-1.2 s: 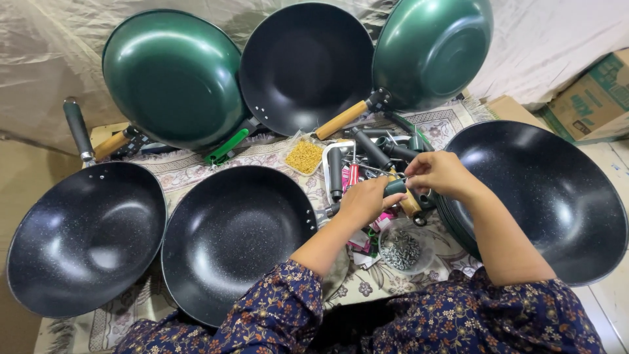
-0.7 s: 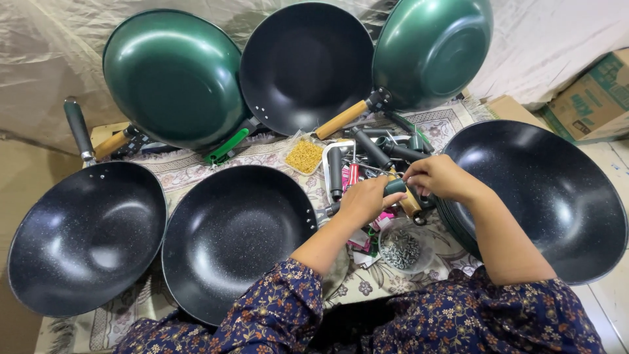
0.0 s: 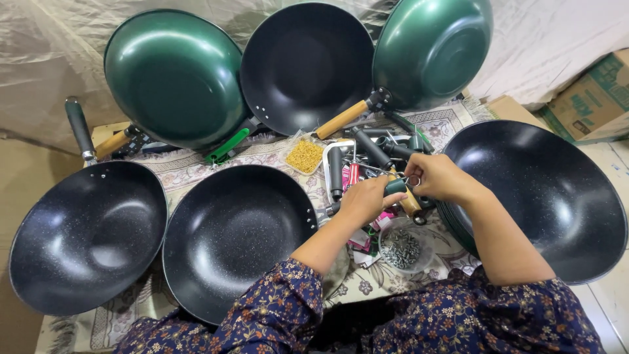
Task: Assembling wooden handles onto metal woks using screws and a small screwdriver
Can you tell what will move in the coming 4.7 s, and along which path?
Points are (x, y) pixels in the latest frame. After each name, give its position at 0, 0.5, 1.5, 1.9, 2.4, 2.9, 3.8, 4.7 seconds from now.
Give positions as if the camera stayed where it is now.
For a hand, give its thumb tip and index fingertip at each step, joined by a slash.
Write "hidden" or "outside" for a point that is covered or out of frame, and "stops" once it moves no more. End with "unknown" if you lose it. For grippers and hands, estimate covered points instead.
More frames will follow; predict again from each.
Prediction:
right hand: (417, 191)/(410, 177) (412, 178)/(406, 170) (411, 198)/(403, 169) (413, 191)/(411, 181) (409, 176)/(407, 174) (414, 189)/(408, 176) (408, 193)/(406, 177) (414, 181)/(406, 177)

